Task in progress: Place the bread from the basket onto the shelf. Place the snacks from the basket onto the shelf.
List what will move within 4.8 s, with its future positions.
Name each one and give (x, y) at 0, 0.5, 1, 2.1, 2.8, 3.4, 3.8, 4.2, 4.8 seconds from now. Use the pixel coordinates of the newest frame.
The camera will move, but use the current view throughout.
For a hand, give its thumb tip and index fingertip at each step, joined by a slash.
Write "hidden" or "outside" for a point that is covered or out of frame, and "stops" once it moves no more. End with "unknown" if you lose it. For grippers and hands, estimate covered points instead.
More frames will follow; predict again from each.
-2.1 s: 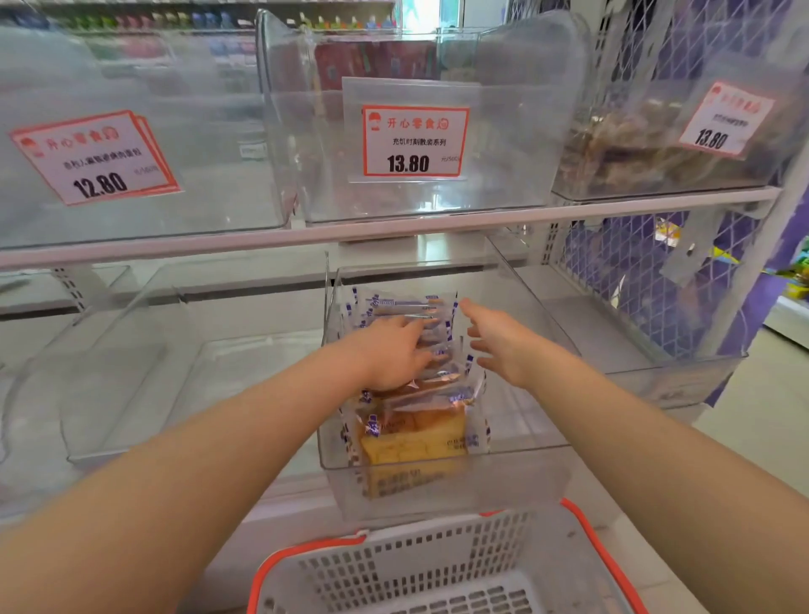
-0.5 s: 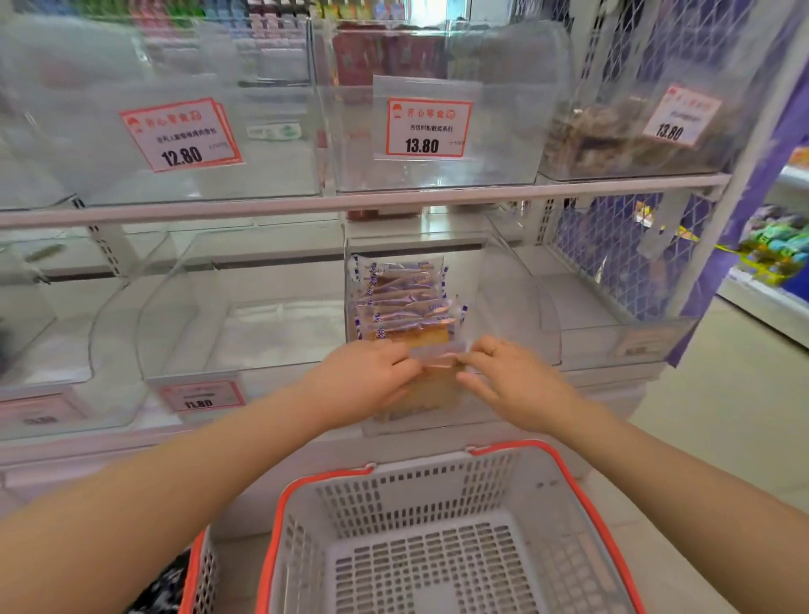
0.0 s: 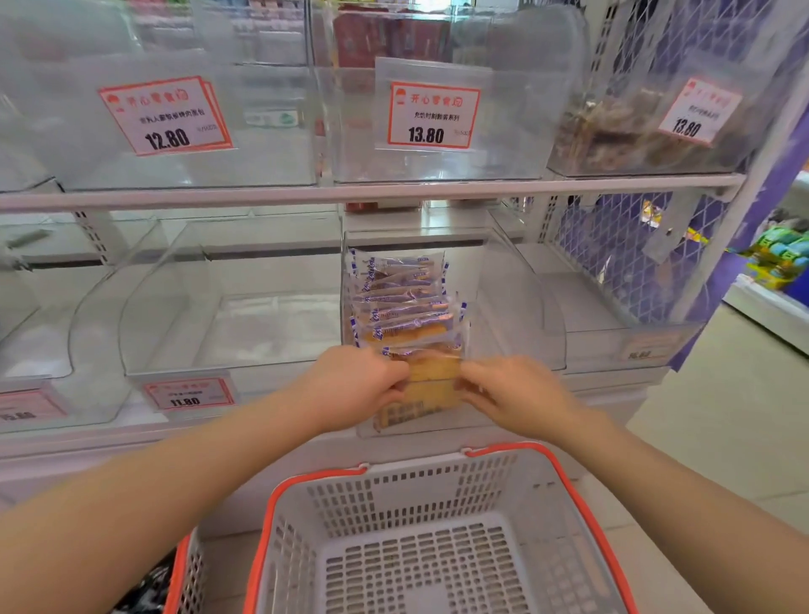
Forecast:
clear plastic bread bin: (453, 323) (451, 299) (453, 305) (451, 312) stops
empty white basket with orange handles: (430, 551) (430, 551) (430, 551) (527, 582) (679, 552) (632, 534) stops
white snack basket with orange handles: (164, 582) (164, 582) (164, 582) (164, 582) (164, 582) outside outside outside outside
left hand: (411, 381)/(403, 381) (409, 336)/(403, 336) (406, 343)/(407, 343) outside/(382, 609) outside outside outside outside outside
right hand: (453, 389)/(455, 381) (466, 337)/(462, 340) (469, 342)/(463, 340) outside (520, 569)/(528, 543) outside (253, 607)/(257, 612) (364, 592)/(356, 586) outside

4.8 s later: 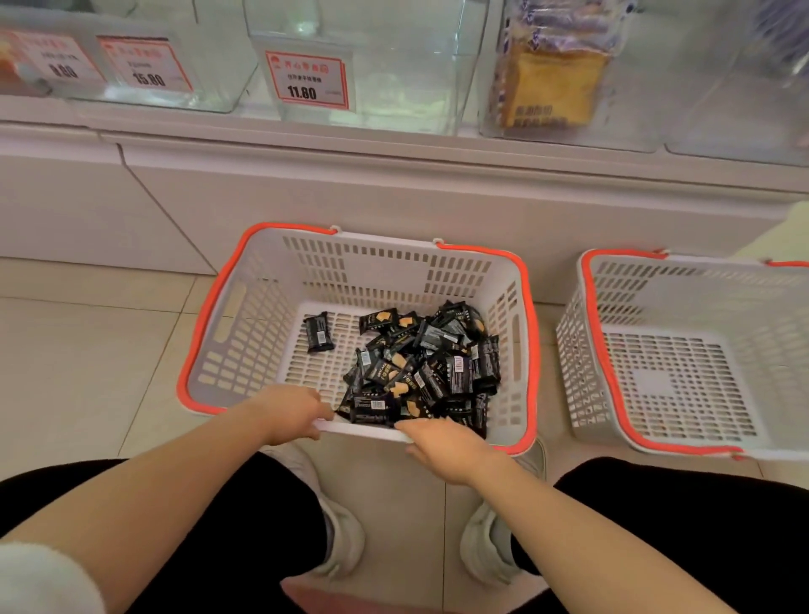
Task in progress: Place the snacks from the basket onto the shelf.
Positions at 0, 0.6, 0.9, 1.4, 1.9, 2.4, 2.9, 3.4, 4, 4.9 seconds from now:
white snack basket with orange handles: (373, 339) (411, 340) stops
clear plastic bin with 11.80 label: (367, 63) (367, 63) (367, 63) (378, 31) (379, 44) (349, 132) stops
left hand: (323, 431)/(332, 414) (388, 418)/(386, 407) (361, 274)/(376, 266) (324, 72)/(328, 47) (323, 47)/(330, 41) (380, 178)/(392, 157) (408, 349)/(406, 355) (472, 366)/(441, 373) (473, 385)/(453, 381) (443, 356)/(447, 350)
right hand: (404, 443)/(404, 434) (459, 433)/(452, 417) (413, 262)/(406, 242) (428, 73)/(411, 64) (429, 52)/(424, 62) (441, 138)/(426, 123) (505, 356)/(506, 358) (499, 361)/(505, 359) (519, 349)/(515, 356) (503, 322)/(496, 330)

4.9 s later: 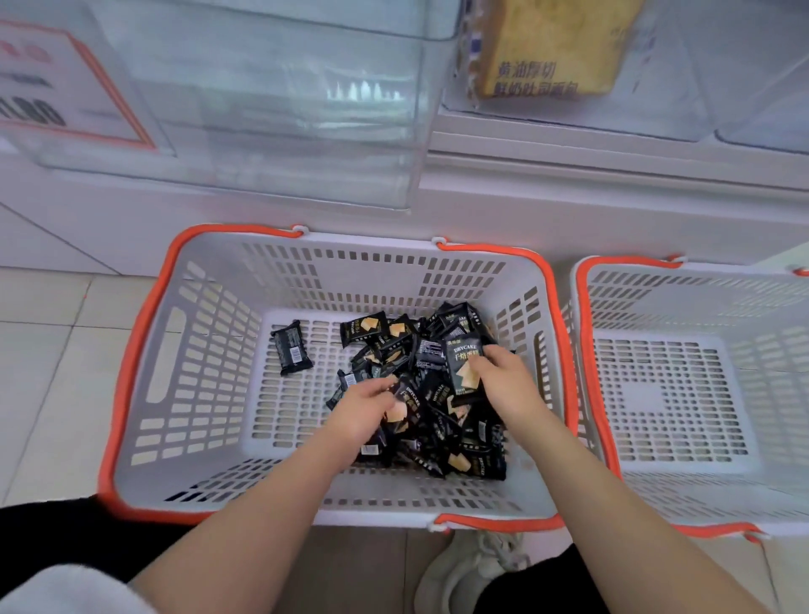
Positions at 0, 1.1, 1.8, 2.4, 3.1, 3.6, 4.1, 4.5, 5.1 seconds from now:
bunch of black snack packets: (399, 405) (344, 392) (333, 401) (359, 389) (349, 389) (314, 326) (153, 342) hidden hidden
left hand: (394, 395)/(401, 382) (349, 392)/(343, 380) (333, 391)/(309, 372) (370, 383)/(343, 345) (362, 382)/(350, 364) (329, 303)/(320, 290) (155, 228)/(268, 257) unknown
right hand: (470, 353)/(462, 362) (417, 378)/(427, 368) (413, 418)/(418, 402) (383, 378)/(372, 378) (458, 388)/(465, 368) (449, 340)/(442, 334) (195, 393)/(179, 323) (51, 216)/(183, 44) outside

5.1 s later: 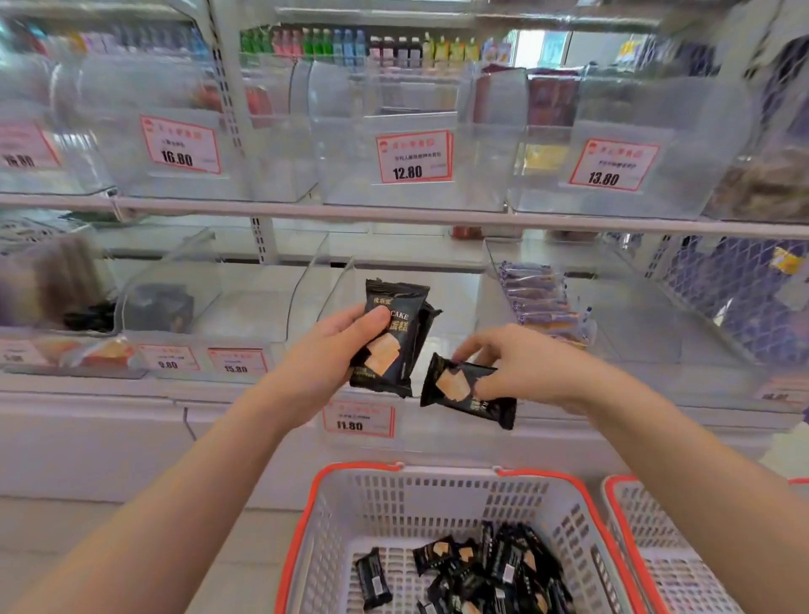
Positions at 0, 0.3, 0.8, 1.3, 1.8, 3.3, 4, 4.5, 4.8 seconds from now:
bunch of black snack packets: (394, 338) (412, 302) (401, 292) (393, 323) (379, 323) (364, 321) stops
left hand: (384, 315)/(404, 329) (393, 276)/(416, 289) (386, 260)/(380, 282) (382, 300)/(375, 316) (366, 306)/(367, 302) (440, 386)/(432, 376) (460, 610)/(455, 608) outside outside
right hand: (463, 389)/(445, 360) (435, 295)/(440, 285) (408, 281)/(402, 286) (399, 321)/(402, 320) (375, 337)/(383, 326) (483, 404)/(477, 407) (551, 613)/(540, 586) (535, 607)/(535, 571) (542, 569)/(544, 570)

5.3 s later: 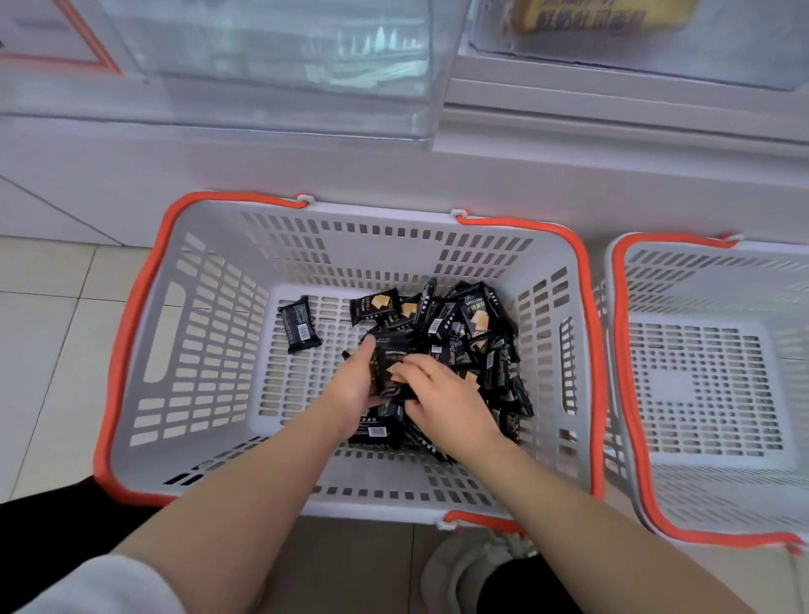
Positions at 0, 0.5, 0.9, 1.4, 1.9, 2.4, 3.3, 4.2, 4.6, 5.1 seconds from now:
bunch of black snack packets: (392, 367) (371, 382) (367, 361) (348, 404) (345, 373) (344, 364) (155, 95) hidden hidden outside
left hand: (376, 339)/(393, 353) (374, 364)/(356, 345) (375, 345)/(368, 337) (358, 352)/(365, 348) (341, 349)/(335, 345) (336, 335)/(339, 342) (49, 40)/(160, 61) unknown
right hand: (409, 395)/(392, 360) (454, 396)/(475, 358) (421, 364)/(422, 332) (358, 425)/(351, 389) (430, 358)/(436, 337) (414, 381)/(421, 354) unknown

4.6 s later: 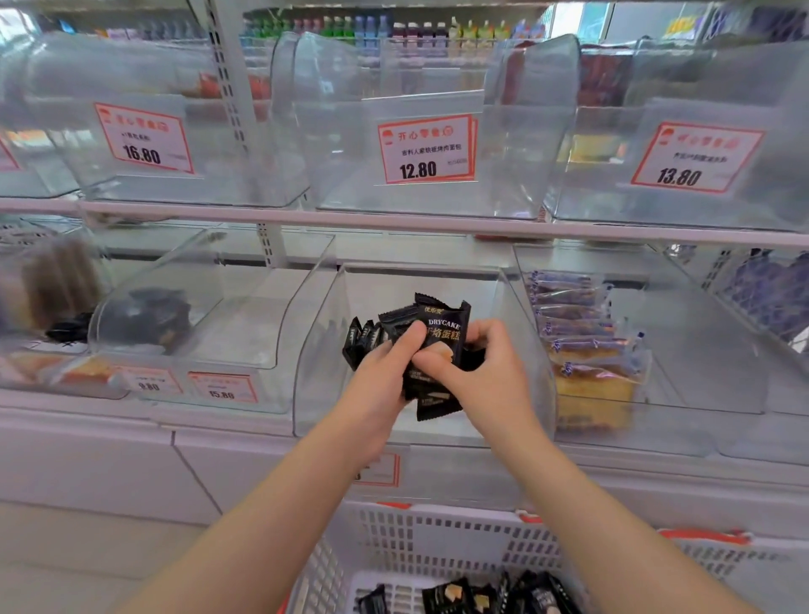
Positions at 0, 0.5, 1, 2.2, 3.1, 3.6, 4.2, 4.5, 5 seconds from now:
bunch of black snack packets: (363, 342) (363, 342) (372, 331) (370, 326) (366, 337) (366, 337) hidden hidden hidden
bunch of black snack packets: (432, 352) (430, 348) (425, 348) (413, 344) (413, 337) (413, 337) hidden hidden hidden
left hand: (421, 325)/(444, 341) (415, 320)/(443, 332) (402, 369)/(402, 348) (410, 362)/(394, 330) (466, 436)/(468, 410) (500, 611)/(493, 605) outside outside outside
right hand: (412, 356)/(455, 339) (416, 354)/(422, 337) (408, 342)/(440, 337) (422, 351)/(429, 333) (493, 502)/(492, 503) outside outside outside outside

